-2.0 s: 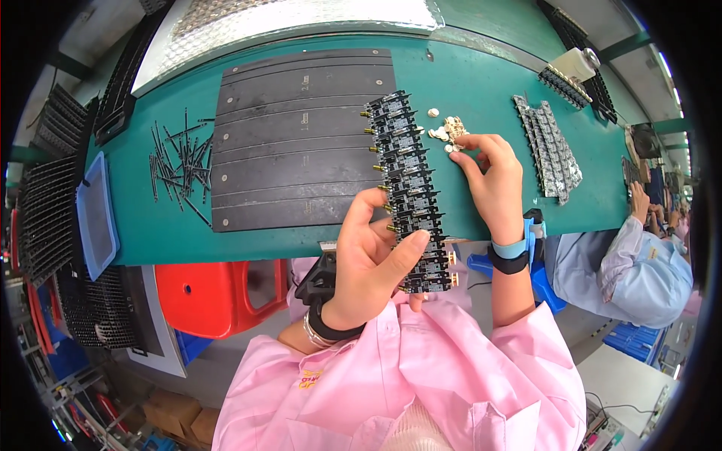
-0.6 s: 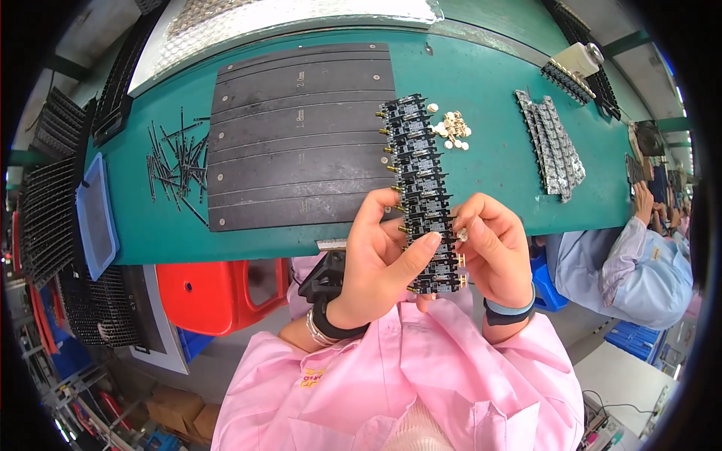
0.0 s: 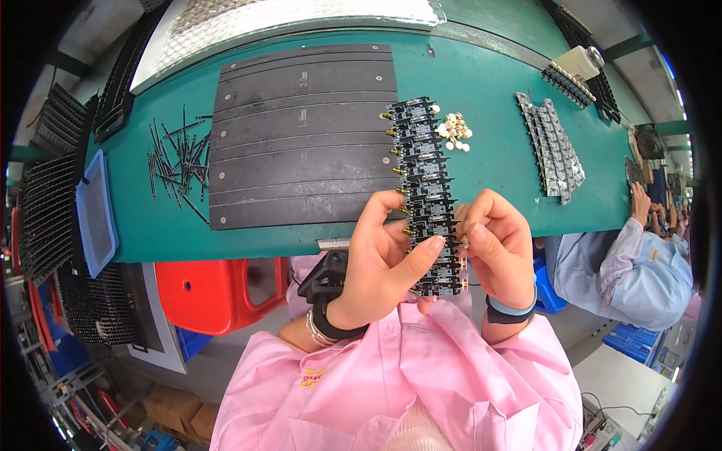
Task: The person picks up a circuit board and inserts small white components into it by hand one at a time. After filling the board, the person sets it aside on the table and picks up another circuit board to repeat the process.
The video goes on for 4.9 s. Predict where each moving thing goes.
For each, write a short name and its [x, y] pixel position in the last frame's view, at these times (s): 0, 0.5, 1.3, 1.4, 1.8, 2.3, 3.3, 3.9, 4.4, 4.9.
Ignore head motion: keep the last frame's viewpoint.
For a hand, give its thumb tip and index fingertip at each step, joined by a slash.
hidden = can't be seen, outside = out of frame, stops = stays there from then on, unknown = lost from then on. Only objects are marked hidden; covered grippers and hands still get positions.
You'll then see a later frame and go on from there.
black circuit board strip: [428, 196] [428, 197] [418, 194] [418, 194] [426, 196] [425, 196] [433, 199] [434, 200] [441, 203] [443, 204]
small white round component: [464, 241] [461, 241] [455, 240] [455, 239] [461, 242] [461, 243] [467, 248] [468, 250] [471, 253] [473, 255]
small white round component: hidden hidden [466, 163] [463, 171] [466, 226] [465, 222] [467, 225] [469, 227] [473, 233] [475, 235]
left hand: [437, 242]/[417, 203] [437, 244]/[418, 203] [430, 238]/[407, 201] [431, 237]/[407, 201] [435, 241]/[413, 201] [437, 240]/[413, 202] [442, 244]/[420, 208] [443, 246]/[421, 209] [446, 248]/[427, 210] [450, 249]/[430, 210]

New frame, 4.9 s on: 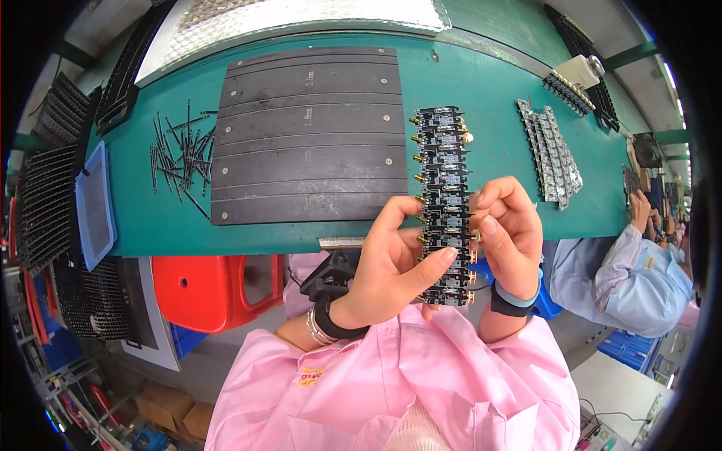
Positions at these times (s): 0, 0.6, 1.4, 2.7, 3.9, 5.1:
black circuit board strip: [444, 205] [446, 206] [443, 205] [444, 206] [447, 206] [415, 196]
small white round component: [473, 256] [473, 258] [472, 256] [472, 257] [475, 258] [449, 249]
small white round component: [475, 236] [475, 235] [474, 236] [474, 236] [477, 236] [448, 226]
left hand: [450, 249]/[431, 211] [450, 256]/[436, 215] [449, 252]/[430, 212] [445, 249]/[433, 207] [453, 254]/[435, 212] [417, 239]/[407, 195]
right hand: [479, 223]/[483, 199] [480, 228]/[486, 205] [480, 238]/[482, 222] [478, 240]/[482, 235] [479, 241]/[482, 235] [473, 157]/[481, 147]

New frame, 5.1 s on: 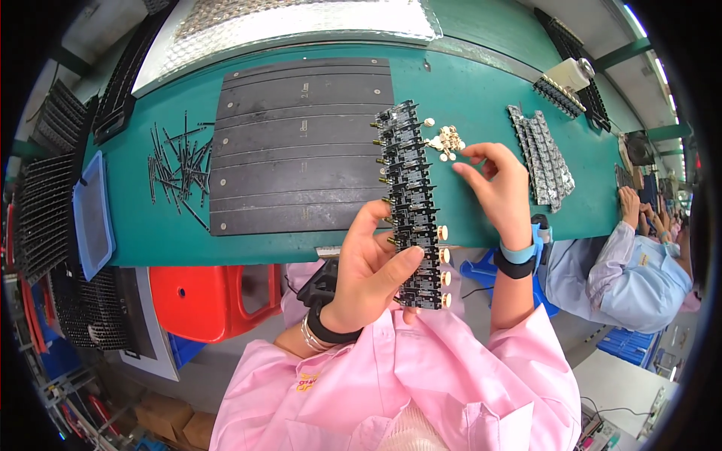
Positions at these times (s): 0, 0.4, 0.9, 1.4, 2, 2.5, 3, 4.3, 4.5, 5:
black circuit board strip: [411, 204] [419, 202] [435, 209] [442, 214] [444, 215] [437, 211] [425, 208] [434, 210] [435, 211] [445, 217]
small white round component: [446, 255] [452, 252] [463, 260] [467, 263] [469, 266] [463, 263] [454, 259] [461, 261] [462, 262] [468, 268]
small white round component: [443, 232] [449, 230] [463, 238] [468, 242] [471, 245] [464, 242] [454, 236] [462, 240] [463, 241] [470, 248]
small white round component: [452, 157] [463, 166] [480, 205] [473, 219] [475, 224] [464, 219] [453, 214] [462, 218] [463, 219] [471, 226]
small white round component: hidden hidden hidden hidden hidden hidden [444, 156] [481, 206] [486, 212] [479, 206]
left hand: [413, 245]/[403, 203] [418, 242]/[408, 204] [434, 248]/[425, 210] [439, 253]/[431, 215] [441, 256]/[433, 216] [433, 251]/[424, 210] [424, 247]/[416, 208] [432, 250]/[426, 211] [435, 251]/[428, 212] [440, 257]/[432, 217]
right hand: [467, 164]/[474, 153] [465, 172]/[470, 163] [478, 214]/[479, 196] [478, 226]/[481, 211] [475, 232]/[478, 207] [480, 205]/[481, 189] [452, 161]/[459, 151] [476, 211]/[481, 193] [480, 219]/[485, 199] [473, 215]/[479, 197]

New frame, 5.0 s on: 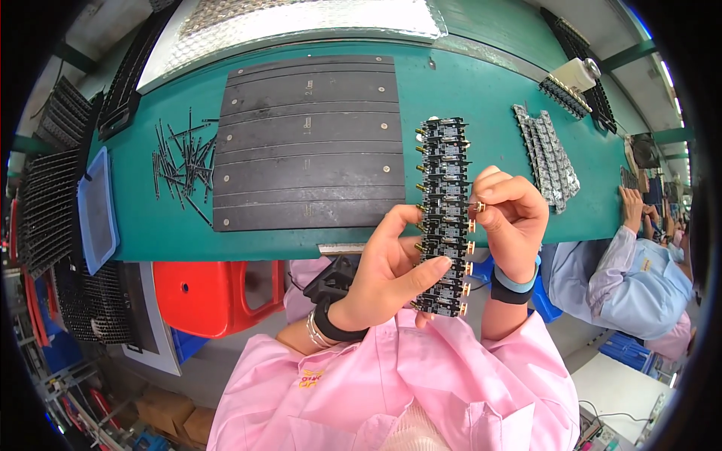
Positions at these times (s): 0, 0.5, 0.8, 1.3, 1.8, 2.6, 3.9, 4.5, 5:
black circuit board strip: [446, 216] [445, 218] [448, 219] [451, 220] [436, 212] [435, 213] [417, 206] [414, 203] [445, 222]
small white round component: [468, 268] [468, 269] [469, 270] [472, 271] [461, 263] [460, 265] [446, 256] [442, 253] [466, 274]
small white round component: [470, 248] [470, 249] [472, 250] [475, 251] [463, 242] [461, 243] [445, 233] [442, 231] [469, 254]
small white round component: [472, 227] [471, 227] [474, 228] [476, 231] [463, 220] [462, 220] [444, 211] [440, 209] [470, 233]
small white round component: [479, 206] [475, 207] [477, 206] [480, 209] [463, 198] [462, 199] [443, 189] [439, 185] [472, 212]
small white round component: hidden hidden hidden hidden hidden [485, 176] [464, 172] [461, 185] [483, 196]
left hand: [440, 257]/[433, 216] [441, 261]/[433, 219] [443, 260]/[433, 220] [447, 262]/[437, 222] [432, 253]/[427, 213] [430, 251]/[424, 212] [414, 243]/[408, 205] [415, 243]/[404, 202] [441, 261]/[433, 221]
right hand: [474, 216]/[480, 198] [474, 216]/[478, 195] [477, 214]/[480, 197] [486, 215]/[484, 200] [487, 171]/[488, 164] [487, 178]/[478, 166] [470, 174]/[459, 167] [465, 191]/[458, 178] [484, 204]/[488, 183]

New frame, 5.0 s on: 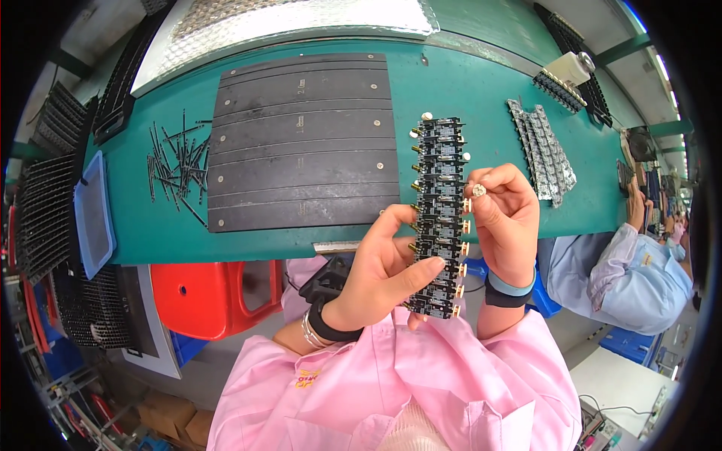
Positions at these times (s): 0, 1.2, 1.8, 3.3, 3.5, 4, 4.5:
black circuit board strip: [440, 218] [450, 225] [434, 218] [455, 236] stops
small white round component: [463, 269] [465, 278] [454, 272] [465, 292] stops
small white round component: [465, 249] [470, 259] [459, 251] [472, 272] stops
small white round component: [466, 228] [473, 238] [462, 229] [477, 253] stops
small white round component: [467, 206] [476, 218] [464, 206] [482, 232] stops
small white round component: [478, 191] [482, 197] [465, 184] [487, 211] stops
small white round component: hidden hidden [464, 156] [493, 191] stops
left hand: [436, 257]/[428, 217] [442, 265]/[435, 227] [427, 261]/[420, 221] [444, 280]/[440, 236] stops
right hand: [479, 199]/[483, 177] [490, 193]/[487, 184] [481, 179]/[477, 171] [499, 201]/[495, 183] [500, 199]/[496, 182] [501, 195]/[497, 180] [494, 196]/[499, 183]

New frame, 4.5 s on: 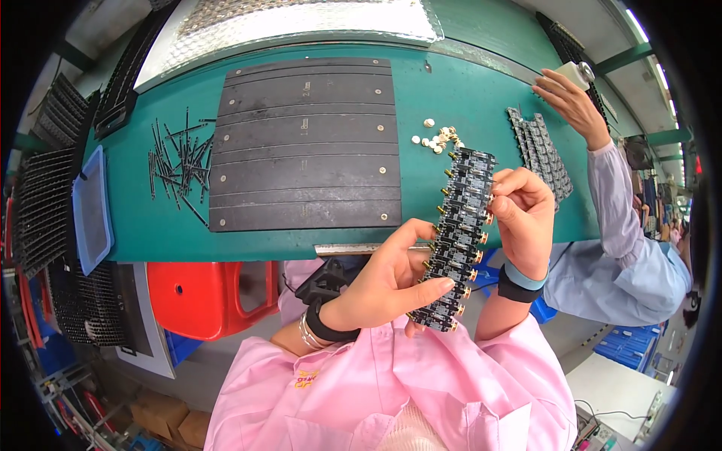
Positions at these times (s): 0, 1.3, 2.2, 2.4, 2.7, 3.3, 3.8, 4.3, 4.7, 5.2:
black circuit board strip: [459, 240] [462, 245] [466, 245] [465, 243] [467, 245] [421, 220] [422, 219] [449, 236] [466, 250] [466, 250]
small white round component: [467, 292] [465, 299] [469, 299] [467, 296] [469, 300] [438, 276] [439, 275] [457, 290] [466, 302] [466, 304]
small white round component: [474, 275] [472, 281] [475, 282] [474, 279] [475, 284] [443, 256] [444, 254] [464, 271] [475, 286] [474, 286]
small white round component: [479, 256] [479, 262] [483, 264] [481, 261] [483, 266] [445, 233] [447, 233] [470, 252] [483, 268] [483, 268]
small white round component: [484, 238] [486, 243] [490, 247] [488, 243] [490, 248] [448, 210] [449, 210] [476, 232] [490, 249] [490, 251]
small white round component: [489, 219] [492, 224] [495, 229] [493, 225] [495, 229] [451, 189] [452, 189] [481, 213] [497, 232] [496, 233]
small white round component: [493, 198] [512, 192] [507, 194] [504, 190] [508, 194] [452, 166] [454, 167] [485, 194] [503, 214] [503, 214]
small white round component: hidden hidden hidden hidden hidden [460, 145] [471, 150] [513, 187] [523, 195] [521, 184]
left hand: [446, 283]/[442, 241] [446, 283]/[445, 241] [451, 286]/[451, 245] [448, 283]/[450, 242] [452, 286]/[454, 243] [413, 260]/[408, 215] [413, 258]/[409, 212] [438, 270]/[435, 226] [449, 290]/[454, 245] [449, 289]/[454, 245]
right hand: [494, 201]/[499, 189] [511, 202]/[514, 187] [509, 205]/[515, 189] [513, 190]/[511, 185] [516, 193]/[511, 187] [472, 147]/[477, 135] [471, 158]/[475, 150] [507, 194]/[516, 185] [532, 206]/[528, 187] [533, 192]/[524, 173]

